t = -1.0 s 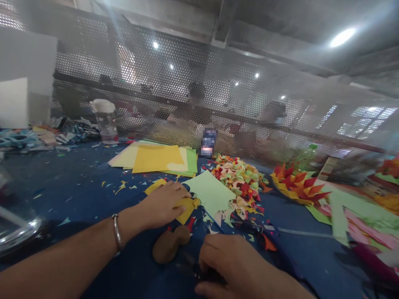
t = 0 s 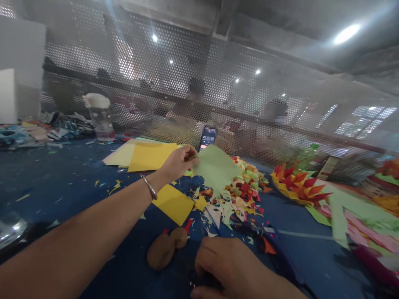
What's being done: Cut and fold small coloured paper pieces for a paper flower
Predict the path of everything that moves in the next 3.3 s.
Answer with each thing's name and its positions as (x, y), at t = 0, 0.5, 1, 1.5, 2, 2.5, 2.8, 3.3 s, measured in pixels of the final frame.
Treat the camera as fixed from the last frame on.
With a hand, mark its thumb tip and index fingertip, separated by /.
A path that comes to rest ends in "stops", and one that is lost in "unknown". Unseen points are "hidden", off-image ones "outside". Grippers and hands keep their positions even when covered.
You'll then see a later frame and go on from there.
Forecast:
light green paper sheet with cut edge: (216, 169) (203, 164) (226, 185) (232, 179) (231, 184) (234, 182) (240, 183) (242, 183)
small yellow paper piece: (174, 203) (174, 203) (174, 203) (174, 203) (174, 203) (174, 203) (167, 210) (165, 207)
left hand: (201, 160)/(196, 159) (186, 168)/(182, 164) (201, 178)/(201, 175) (199, 195)/(202, 188) (199, 181)/(201, 188) (198, 180)/(203, 177) (170, 201)/(178, 189) (163, 195)/(169, 191)
right hand: outside/(201, 277) (202, 253)/(205, 239) (242, 194)/(245, 186) (253, 191)/(253, 188) (251, 193)/(250, 189) (251, 194)/(251, 190) (255, 193)/(255, 189) (255, 192)/(254, 189)

